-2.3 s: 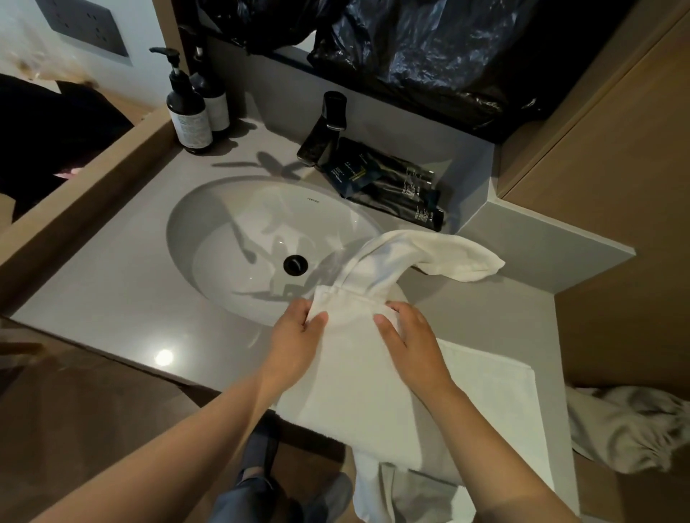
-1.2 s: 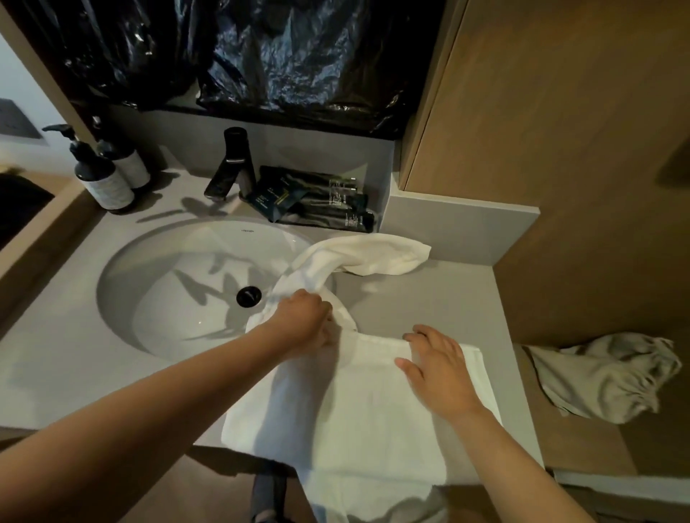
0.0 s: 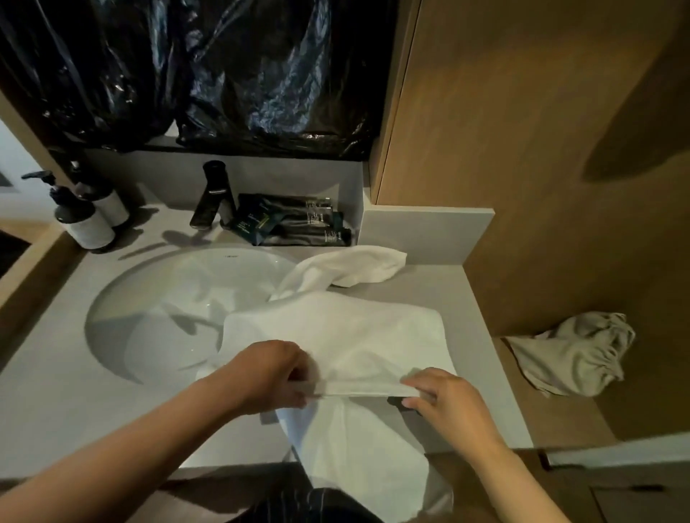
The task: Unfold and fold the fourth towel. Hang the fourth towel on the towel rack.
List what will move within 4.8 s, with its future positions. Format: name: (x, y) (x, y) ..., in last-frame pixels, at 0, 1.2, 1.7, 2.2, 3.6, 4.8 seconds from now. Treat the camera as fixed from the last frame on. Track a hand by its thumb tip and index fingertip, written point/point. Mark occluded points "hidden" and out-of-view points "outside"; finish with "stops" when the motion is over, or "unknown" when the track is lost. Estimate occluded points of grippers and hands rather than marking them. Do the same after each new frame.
white terry hand towel: (340, 343) (329, 380) (326, 370) (325, 369) hidden hidden
left hand: (309, 397)/(304, 390) (397, 324)/(379, 309) (389, 321)/(373, 296) (392, 291)/(382, 289) unknown
right hand: (402, 398)/(395, 381) (403, 386)/(398, 413) (410, 375)/(416, 387) (428, 370)/(417, 380) unknown

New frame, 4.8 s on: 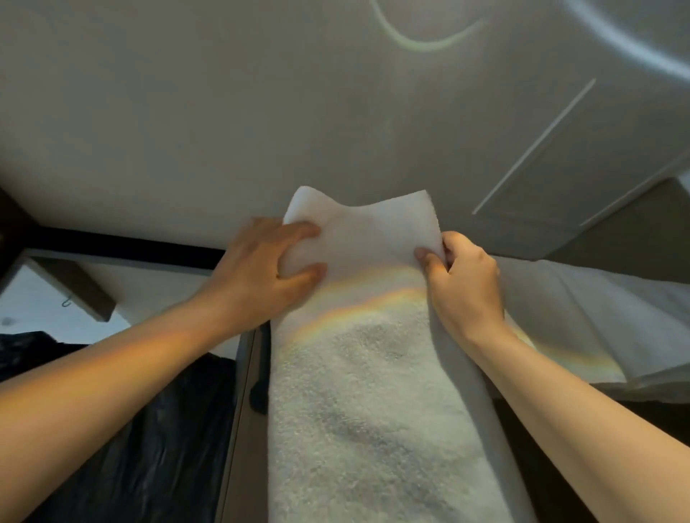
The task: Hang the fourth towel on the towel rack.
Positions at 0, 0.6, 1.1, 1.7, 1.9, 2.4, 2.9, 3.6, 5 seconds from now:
white terry hand towel: (372, 399) (370, 378) (378, 392) (380, 395) (382, 399) (370, 396) (363, 343) (359, 342) (358, 305)
left hand: (328, 267)/(321, 227) (333, 235)/(320, 225) (335, 231)/(319, 235) (325, 244)/(292, 229) (321, 279)/(315, 299) (312, 267)/(302, 293) (305, 215)/(296, 237) (306, 226)/(291, 226) (306, 217)/(281, 249)
right hand: (423, 248)/(433, 260) (413, 230)/(424, 224) (415, 241)/(412, 259) (405, 236)/(410, 262) (404, 237)/(406, 255) (432, 271)/(450, 312) (417, 221)/(434, 251) (399, 241)/(402, 239) (396, 229)/(400, 236)

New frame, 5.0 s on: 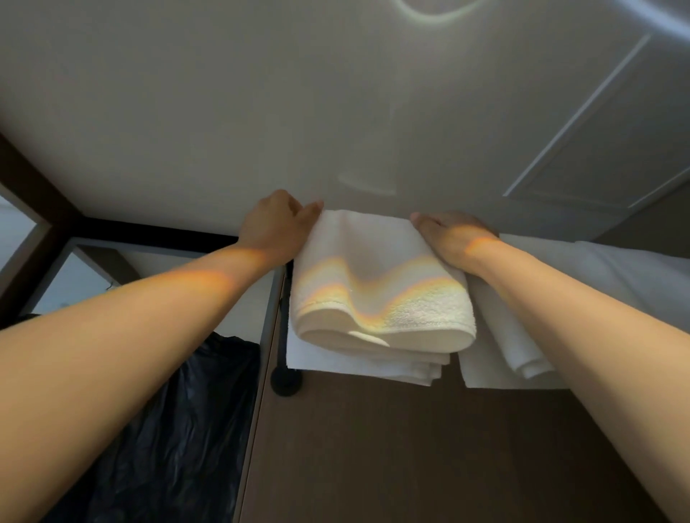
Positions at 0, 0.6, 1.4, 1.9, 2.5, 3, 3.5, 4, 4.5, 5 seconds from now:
left hand: (321, 198)/(296, 230) (332, 267)/(325, 285) (324, 326)/(330, 343) (328, 319)/(334, 331) (317, 349)/(324, 345) (310, 350)/(324, 341) (322, 321)/(299, 296) (322, 274)/(316, 290) (325, 275)/(321, 288) (342, 307)/(334, 307)
right hand: (416, 209)/(422, 218) (434, 263)/(456, 265) (423, 334)/(418, 350) (436, 345)/(432, 376) (424, 332)/(445, 344) (419, 322)/(447, 299) (423, 334)/(450, 315) (396, 277)/(415, 243) (347, 231)/(364, 220) (386, 334)/(400, 274)

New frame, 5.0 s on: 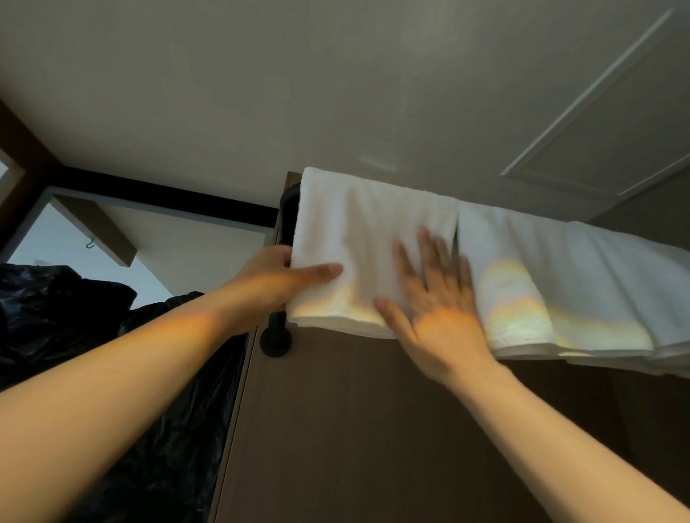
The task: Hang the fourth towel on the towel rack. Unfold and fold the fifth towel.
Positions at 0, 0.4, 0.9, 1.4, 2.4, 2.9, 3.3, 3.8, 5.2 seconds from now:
white terry hand towel: (371, 254) (372, 256) (374, 311) stops
left hand: (340, 269)/(331, 269) (325, 314)/(312, 313) outside outside unknown
right hand: (381, 298)/(399, 240) (377, 393)/(378, 345) outside outside unknown

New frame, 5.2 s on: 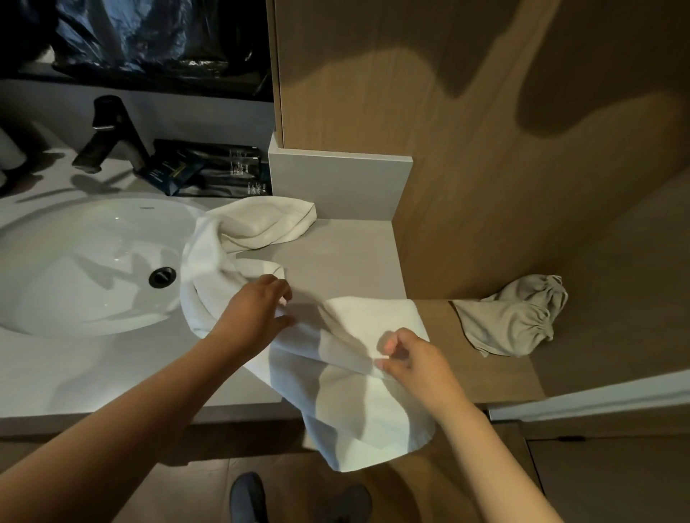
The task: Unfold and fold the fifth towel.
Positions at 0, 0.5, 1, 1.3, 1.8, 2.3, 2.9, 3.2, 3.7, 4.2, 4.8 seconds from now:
white towel with puckered hem: (307, 340) (307, 323) (284, 308) (284, 309) (263, 315) (256, 338) (337, 210) (414, 3) (306, 213) (292, 284) (285, 262)
left hand: (293, 320)/(287, 301) (312, 266)/(305, 247) (321, 367)/(304, 355) (293, 337)/(286, 347) (272, 341)/(270, 349) (241, 310)/(228, 328) outside unknown
right hand: (376, 361)/(387, 355) (392, 311)/(392, 319) (370, 261)/(358, 265) (391, 269)/(390, 260) (302, 316)/(294, 311) (338, 275)/(344, 283) outside unknown

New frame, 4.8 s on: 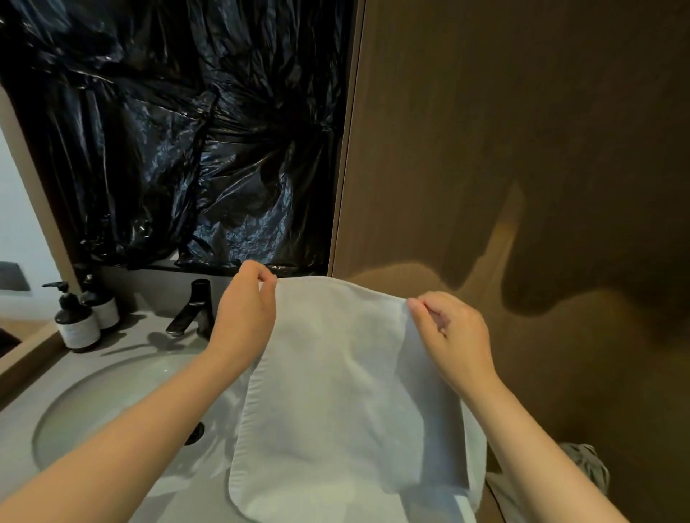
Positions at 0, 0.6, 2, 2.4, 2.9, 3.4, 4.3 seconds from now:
white towel with puckered hem: (350, 426) (373, 442) (375, 416) (385, 430) (362, 406) (370, 381) (390, 411)
left hand: (268, 275)/(272, 283) (378, 301)/(384, 305) (363, 277)/(364, 236) (393, 295)/(400, 296) (344, 235)/(348, 243) (316, 222)/(320, 227) (388, 279)/(389, 284)
right hand: (414, 301)/(411, 321) (393, 286)/(390, 310) (398, 269)/(400, 273) (399, 285)/(398, 290) (442, 296)/(450, 322) (451, 254)/(447, 270) (431, 287)/(434, 304)

